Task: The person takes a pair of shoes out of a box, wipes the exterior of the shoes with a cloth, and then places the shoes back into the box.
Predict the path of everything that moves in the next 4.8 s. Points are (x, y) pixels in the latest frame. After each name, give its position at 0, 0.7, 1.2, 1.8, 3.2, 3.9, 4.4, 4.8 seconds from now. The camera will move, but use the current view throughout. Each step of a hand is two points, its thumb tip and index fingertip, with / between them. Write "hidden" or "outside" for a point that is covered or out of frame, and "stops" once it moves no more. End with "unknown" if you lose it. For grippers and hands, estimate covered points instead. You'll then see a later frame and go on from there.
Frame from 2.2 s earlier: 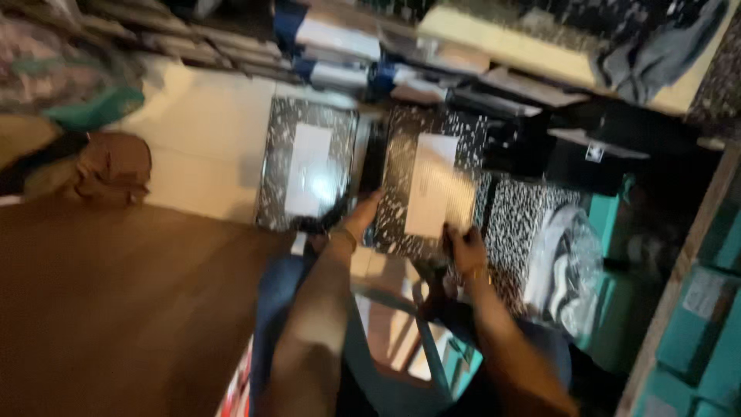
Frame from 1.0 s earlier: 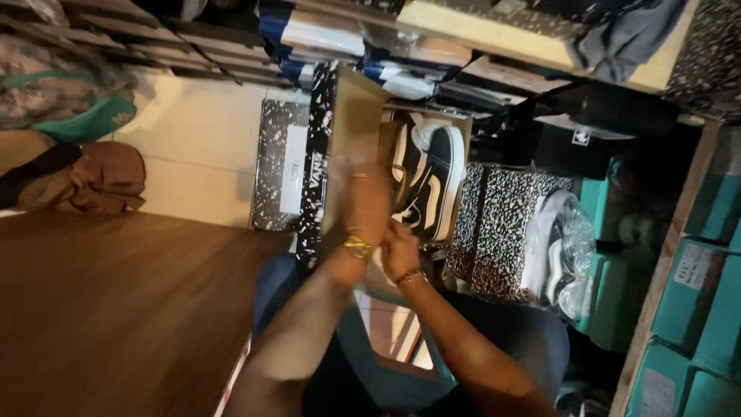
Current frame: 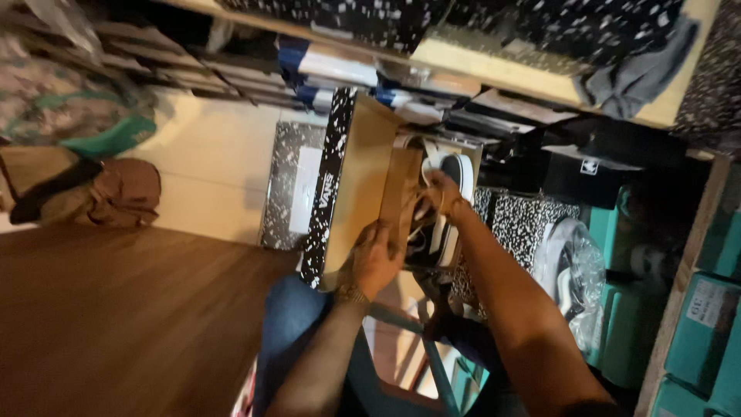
black sneaker with white stripe: (419, 185) (450, 206) (627, 247) outside outside outside outside outside
brown Vans paper bag: (399, 197) (424, 240) (400, 218) (400, 224) stops
left hand: (405, 249)/(392, 220) (460, 256)/(394, 205) (393, 214)/(385, 198) (446, 262)/(503, 283) (437, 352)/(469, 343) (435, 329)/(466, 325) (423, 343)/(455, 346) (471, 381)/(483, 363)
right hand: (424, 175)/(418, 178) (457, 224)/(475, 205) (603, 264)/(627, 260) (577, 388)/(582, 379) outside outside outside outside

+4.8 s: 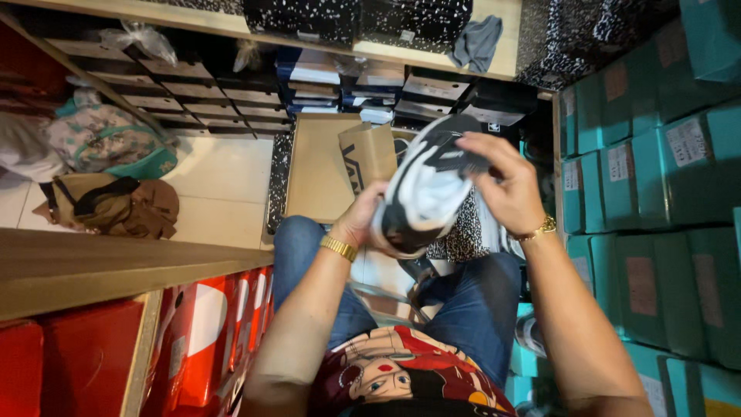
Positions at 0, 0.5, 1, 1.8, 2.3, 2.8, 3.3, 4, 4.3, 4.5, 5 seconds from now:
black sneaker with white stripe: (428, 185) (454, 145) (459, 153) (480, 148) (434, 174) (428, 149) (425, 157) (398, 151) (370, 164) (359, 168) (354, 147)
gray cloth: (477, 43) (477, 43) (477, 43) (477, 43) (477, 43) (477, 43) (477, 43) (477, 43) (477, 43) (474, 53) (480, 68)
left hand: (403, 185)/(414, 189) (423, 199)/(420, 183) (422, 174)/(431, 159) (442, 214)/(440, 216) (419, 197)/(417, 179) (427, 202)/(400, 174) (416, 181)/(407, 178) (397, 193)/(386, 175) (367, 204)/(365, 194) (358, 210)/(360, 202) (347, 196)/(351, 192)
right hand: (470, 177)/(459, 151) (477, 136)/(470, 122) (532, 116)/(528, 105) (584, 94)/(575, 93) (467, 172)/(455, 142) (400, 239)/(421, 232) (478, 177)/(456, 164) (424, 193)/(414, 164) (495, 53)/(501, 56) (493, 18)/(508, 54) (494, 86)/(500, 60)

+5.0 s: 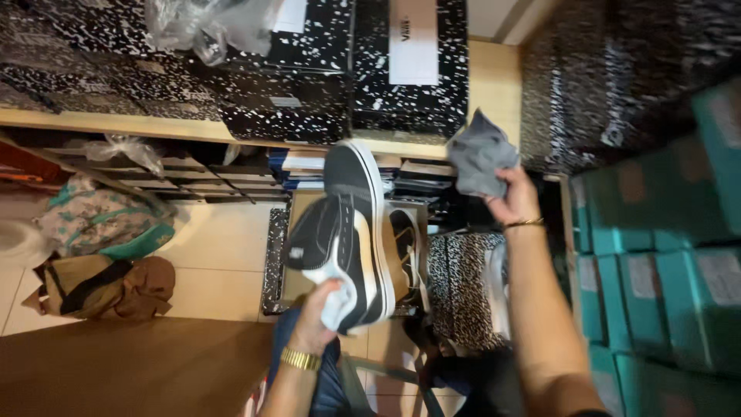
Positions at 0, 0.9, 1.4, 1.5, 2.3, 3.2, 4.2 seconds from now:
black sneaker with white stripe: (350, 237) (387, 258) (393, 269) (382, 268) (408, 253) (402, 236) (415, 253)
gray cloth: (480, 156) (473, 348) (459, 356) (444, 406) (485, 335) (421, 416) (487, 400)
left hand: (344, 292)/(348, 287) (377, 321)/(396, 306) (386, 325)/(404, 315) (385, 310)/(408, 302) (404, 297)/(416, 290) (386, 268)/(401, 260) (399, 290)/(413, 278)
right hand: (496, 176)/(501, 147) (512, 327)/(467, 300) (462, 337)/(469, 318) (439, 402)/(433, 377) (456, 311)/(479, 289) (425, 411)/(419, 382) (480, 376)/(475, 365)

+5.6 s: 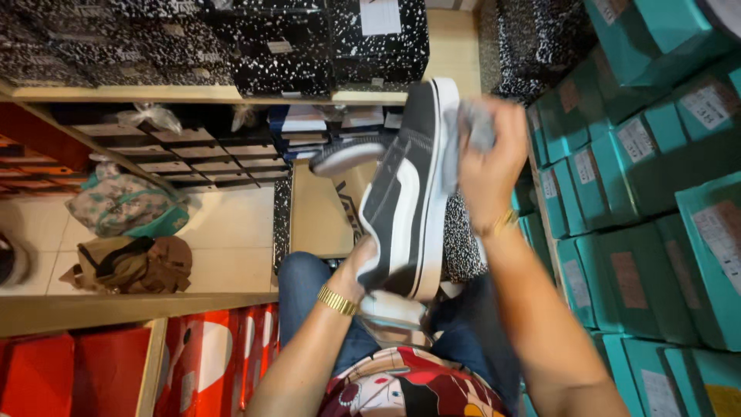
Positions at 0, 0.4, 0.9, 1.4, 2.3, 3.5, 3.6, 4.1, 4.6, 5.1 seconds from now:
black sneaker with white stripe: (408, 191) (416, 194) (384, 156) (402, 157) (470, 231) (419, 216) (418, 219) (432, 239) (421, 236) (417, 240)
gray cloth: (468, 137) (460, 207) (455, 225) (452, 238) (520, 171) (534, 154) (550, 152) (426, 238) (530, 187) (509, 209)
left hand: (397, 219)/(413, 219) (400, 230)/(401, 224) (373, 180)/(384, 191) (386, 194)/(393, 197) (397, 280)/(412, 222) (384, 246)/(379, 200) (385, 248)/(380, 202) (399, 267)/(409, 211) (383, 264)/(386, 218) (389, 273)/(388, 227)
right hand: (463, 127)/(467, 119) (462, 190)/(465, 183) (441, 213)/(441, 193) (424, 251)/(429, 222) (500, 176)/(493, 158) (538, 148)/(537, 133) (549, 143)/(539, 134) (443, 244)/(423, 225) (521, 206)/(527, 178) (507, 219)/(497, 195)

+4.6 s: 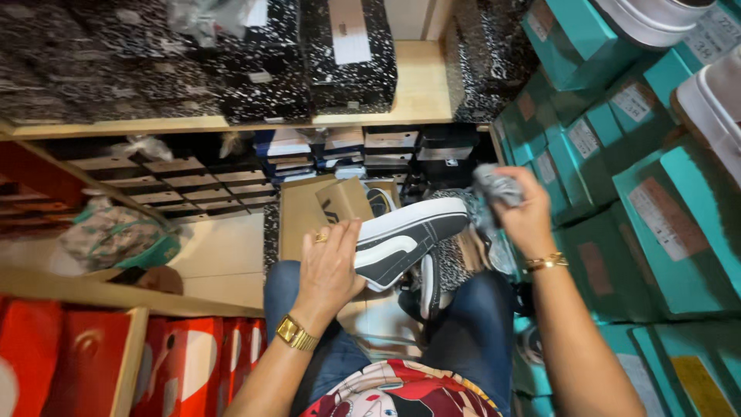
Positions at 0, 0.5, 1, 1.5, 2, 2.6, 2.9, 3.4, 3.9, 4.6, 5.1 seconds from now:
black sneaker with white stripe: (396, 241) (395, 247) (383, 251) (392, 246) (396, 225) (408, 244) (398, 225) (393, 211) (427, 288) (399, 194) (383, 162)
gray cloth: (496, 191) (479, 213) (430, 232) (436, 212) (468, 212) (378, 229) (486, 173) (464, 154) (461, 189) (357, 156) (362, 200)
left hand: (363, 271)/(361, 226) (370, 281)/(366, 235) (374, 303)/(364, 236) (358, 277)/(357, 235) (373, 278)/(355, 229) (384, 277)/(369, 238) (370, 265)/(353, 225) (370, 261)/(347, 217) (365, 254)/(404, 259) (352, 162)/(383, 164) (358, 150)/(377, 151)
right hand: (490, 210)/(491, 183) (478, 223)/(466, 201) (434, 238)/(416, 232) (445, 220)/(431, 210) (465, 209)/(467, 191) (397, 226)/(372, 221) (482, 183)/(470, 173) (463, 162)/(469, 132) (454, 180)/(468, 182) (376, 174)/(374, 149) (387, 205)/(372, 184)

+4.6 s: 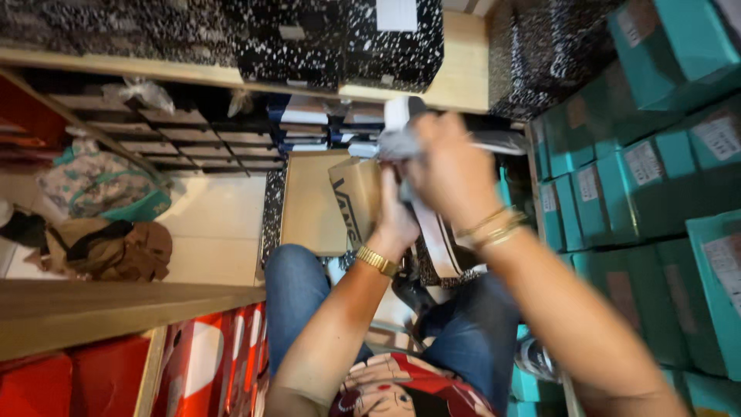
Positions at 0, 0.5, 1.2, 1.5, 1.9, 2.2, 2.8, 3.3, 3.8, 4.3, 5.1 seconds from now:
black sneaker with white stripe: (434, 191) (424, 154) (395, 151) (404, 156) (359, 145) (356, 150) (369, 156) (364, 154) (359, 147) (371, 150) (378, 155)
gray cloth: (399, 145) (402, 198) (429, 208) (413, 199) (481, 223) (488, 219) (384, 195) (414, 205) (462, 195) (444, 184) (411, 179)
left hand: (392, 149)/(418, 153) (400, 137)/(417, 139) (365, 142)/(373, 135) (382, 155)/(388, 154) (327, 145)/(335, 133) (324, 148)/(330, 136) (356, 167)/(358, 161) (348, 151)/(349, 149) (325, 149)/(328, 140) (384, 152)/(353, 148) (395, 165)/(366, 158)
right hand: (418, 169)/(420, 140) (429, 207)/(416, 182) (441, 211)/(432, 184) (417, 239)/(411, 190) (486, 232)/(493, 204) (511, 188)/(468, 190) (397, 209)/(390, 185) (427, 217)/(412, 193) (464, 215)/(458, 188) (454, 199)/(444, 174) (425, 198)/(415, 165)

